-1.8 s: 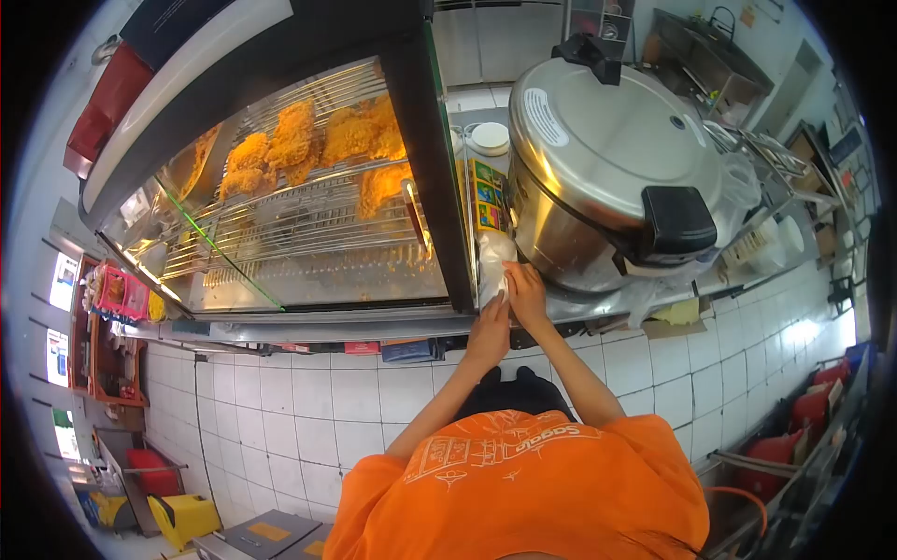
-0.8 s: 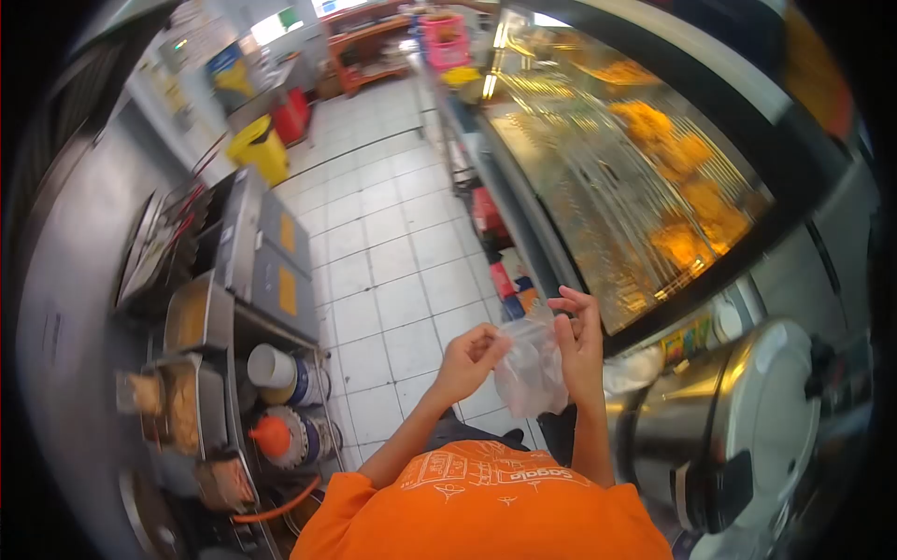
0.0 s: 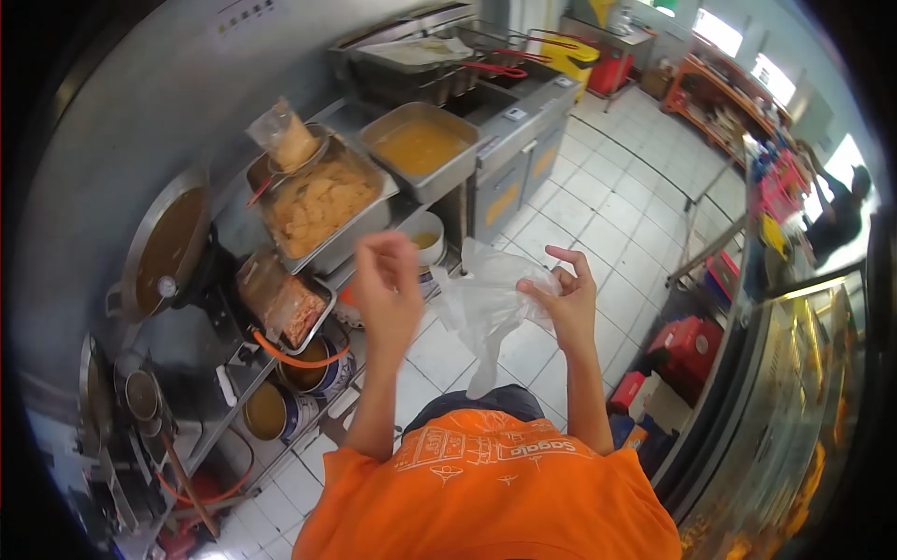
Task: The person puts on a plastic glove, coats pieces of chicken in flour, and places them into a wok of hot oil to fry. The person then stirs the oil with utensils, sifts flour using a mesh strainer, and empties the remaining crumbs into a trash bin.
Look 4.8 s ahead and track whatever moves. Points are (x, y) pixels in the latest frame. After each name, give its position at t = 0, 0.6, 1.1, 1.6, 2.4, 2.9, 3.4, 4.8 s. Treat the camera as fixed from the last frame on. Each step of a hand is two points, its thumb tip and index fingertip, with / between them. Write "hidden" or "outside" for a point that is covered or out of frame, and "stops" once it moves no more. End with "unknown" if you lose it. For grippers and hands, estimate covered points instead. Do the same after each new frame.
clear plastic glove: (491, 301) (438, 182) (373, 170) (304, 202) (273, 215) (228, 291) (224, 307) (246, 248)
left hand: (417, 252)/(406, 234) (423, 191)/(418, 183) (400, 183)/(399, 168) (338, 218)/(325, 202) (311, 228)/(298, 217) (245, 293)/(237, 290) (233, 296)/(229, 296) (246, 353)/(242, 362)
right hand: (521, 290)/(544, 256) (460, 174)/(472, 137) (418, 188)/(404, 180) (342, 197)/(338, 192) (300, 193)/(289, 208) (236, 268)/(229, 283) (234, 270)/(229, 288) (252, 207)/(234, 237)

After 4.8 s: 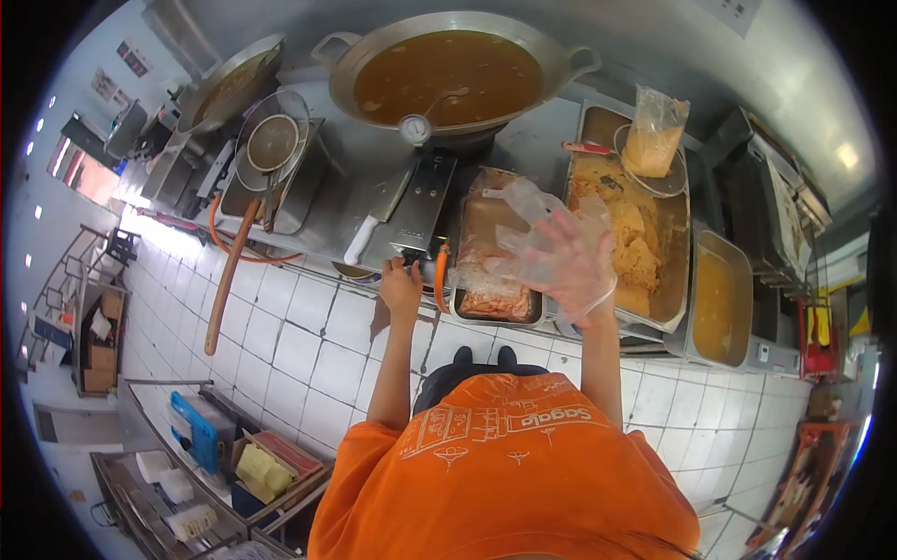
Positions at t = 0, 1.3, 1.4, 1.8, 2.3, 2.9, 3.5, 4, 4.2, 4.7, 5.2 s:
clear plastic glove: (558, 252) (551, 270) (559, 263) (539, 255) (560, 258) (623, 245) (626, 224) (629, 222) (597, 214) (620, 223) (626, 229)
left hand: (417, 263)/(403, 262) (463, 241)/(460, 247) (466, 242)/(460, 241) (579, 310)/(582, 305) (597, 320)/(595, 318) (613, 324)/(614, 320) (397, 262)/(390, 261) (398, 258)/(405, 262) (400, 259)/(406, 261) (388, 295)/(398, 289) (424, 363)/(436, 366)
right hand: (616, 235)/(558, 215) (602, 249)/(550, 228) (607, 244)/(558, 219) (579, 230)/(522, 222) (587, 211)/(526, 209) (642, 203)/(610, 195) (612, 233)/(611, 223) (616, 227)/(610, 215) (583, 218)/(581, 206) (601, 233)/(598, 209) (606, 226)/(609, 219)

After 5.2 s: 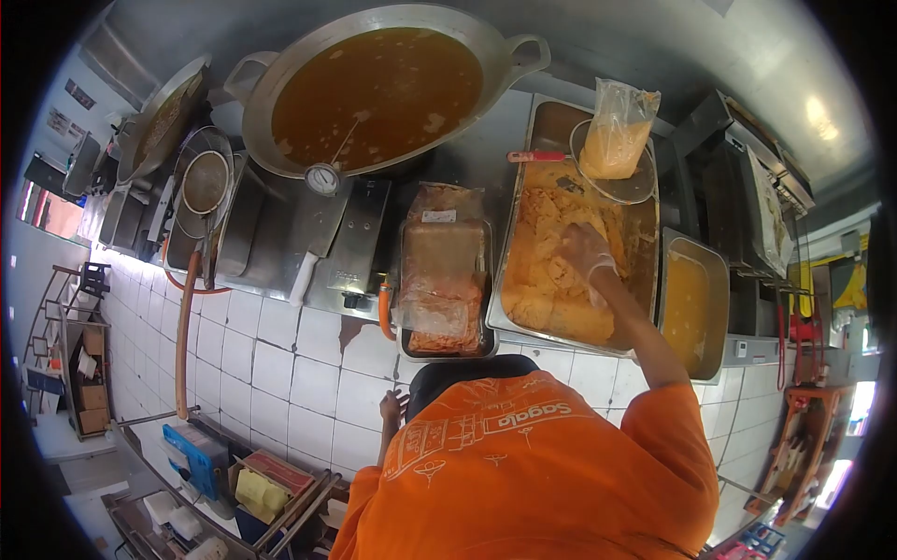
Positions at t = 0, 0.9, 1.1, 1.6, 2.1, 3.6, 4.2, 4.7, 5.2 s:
clear plastic glove: (584, 249) (601, 275) (617, 240) (651, 160) outside (611, 232) (604, 227) (635, 235) (620, 317)
flour-coated chicken piece: (583, 224) (583, 230) (590, 238) (613, 190) (454, 51) (408, 86) (408, 86) hidden hidden
left hand: (387, 388)/(400, 388) (396, 394)/(407, 396) (390, 393)/(401, 394) (389, 401)/(401, 399) (396, 417)/(408, 413) (338, 300)/(349, 302) stops
right hand: (561, 248)/(565, 239) (575, 273)/(578, 260) (589, 249)/(590, 237) (626, 184)/(623, 167) (462, 15)/(455, 5) (585, 241)/(598, 231) (587, 226)/(580, 209) (605, 235)/(603, 218) (602, 328)/(609, 323)

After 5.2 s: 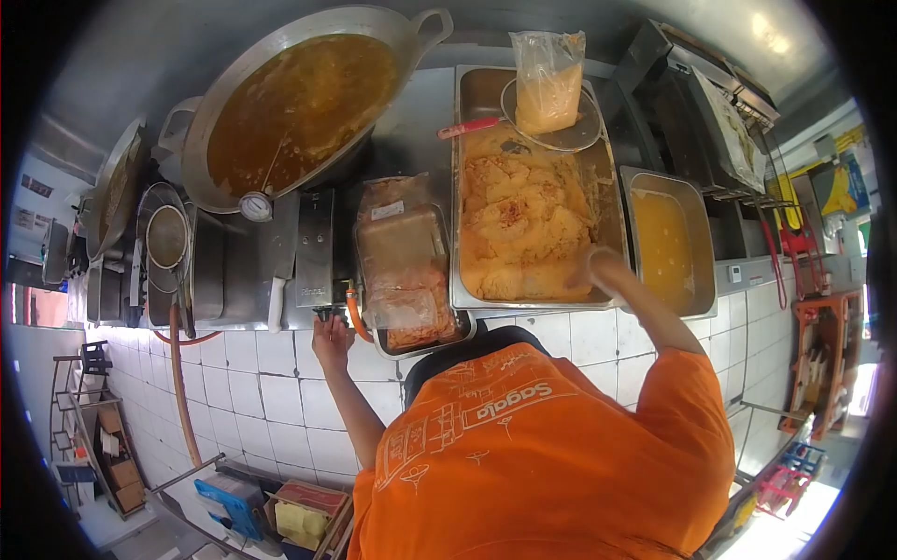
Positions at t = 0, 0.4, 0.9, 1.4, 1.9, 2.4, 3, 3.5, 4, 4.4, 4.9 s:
clear plastic glove: (594, 269) (541, 287) (553, 214) (501, 266) (511, 243) (543, 225) (529, 204) (520, 217) (565, 195) (571, 157) (405, 40)
small flour-coated chicken piece: hidden hidden hidden hidden hidden hidden hidden hidden (547, 202) (545, 184) (381, 87)
right hand: (577, 284)/(585, 277) (520, 299)/(527, 294) (521, 228)/(513, 221) (476, 277)/(474, 256) (487, 268)/(482, 245) (525, 220)/(520, 216) (514, 217)/(505, 212) (499, 219)/(497, 205) (537, 193)/(542, 186) (538, 179)/(535, 169) (366, 64)/(387, 60)

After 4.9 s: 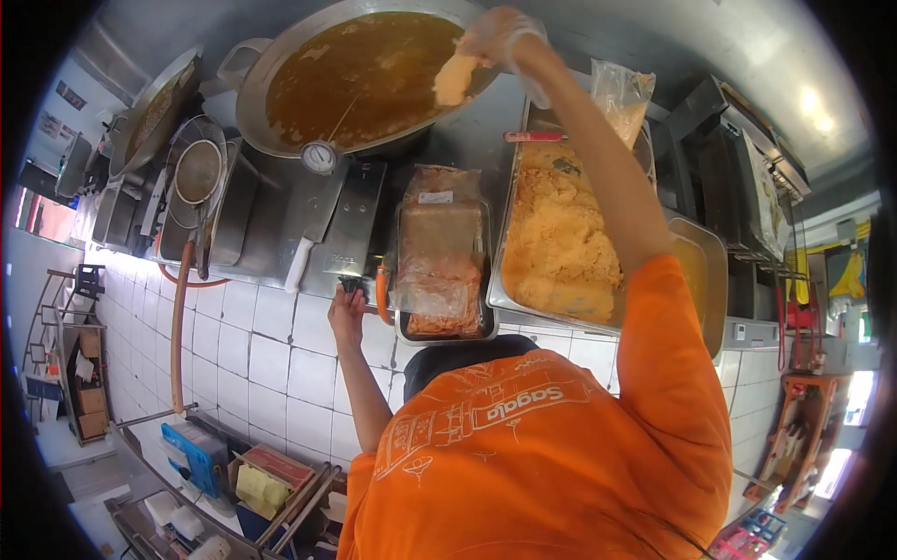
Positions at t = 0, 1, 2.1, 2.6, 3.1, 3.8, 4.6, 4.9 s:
clear plastic glove: (505, 39) (551, 177) (599, 206) (649, 99) (332, 16) (526, 37) (572, 196) (611, 204)
large flour-coated chicken piece: hidden hidden (564, 209) (594, 122) (314, 60) (321, 104) (321, 104) hidden
flour-coated chicken piece: hidden hidden hidden hidden hidden hidden (545, 197) (577, 198)
right hand: (462, 50)/(481, 53) (542, 187)/(538, 176) (577, 194)/(580, 178) (595, 92)/(595, 72) (286, 37)/(293, 18) (480, 38)/(485, 40) (556, 211)/(543, 189) (581, 210)/(582, 184)

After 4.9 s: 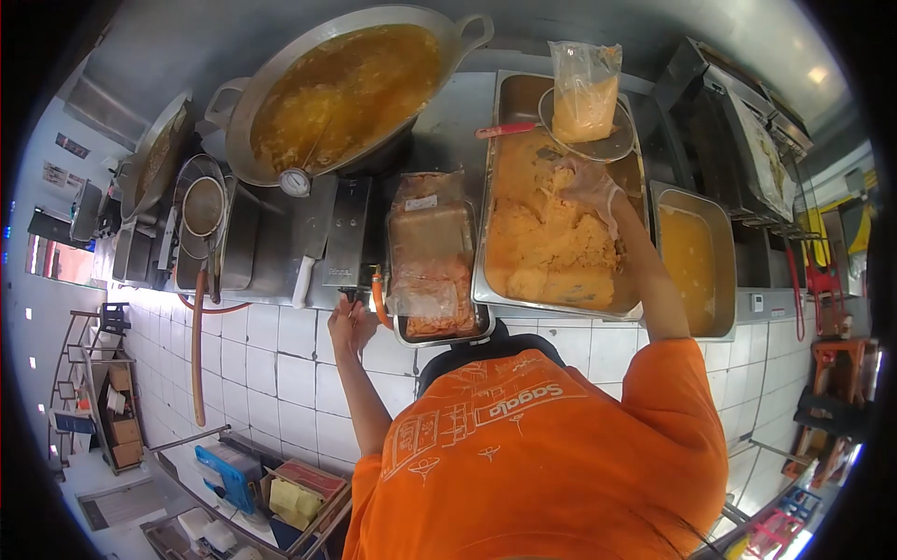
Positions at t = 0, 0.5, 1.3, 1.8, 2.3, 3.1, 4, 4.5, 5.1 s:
clear plastic glove: (590, 185) (598, 162) (390, 78) (530, 202) (536, 221) (553, 192) outside (279, 103) (601, 191)
flour-coated chicken piece: (565, 185) (561, 173) (376, 128) (373, 123) hidden hidden hidden hidden hidden
flour-coated chicken piece: hidden hidden hidden hidden hidden (542, 205) (386, 44) (285, 144) (284, 140)
right hand: (560, 195)/(558, 168) (560, 167)/(564, 144) (362, 99)/(367, 83) (507, 207)/(520, 201) (517, 245)/(511, 220) (527, 202)/(533, 191) (356, 22)/(360, 15) (273, 130)/(280, 118) (572, 187)/(583, 184)

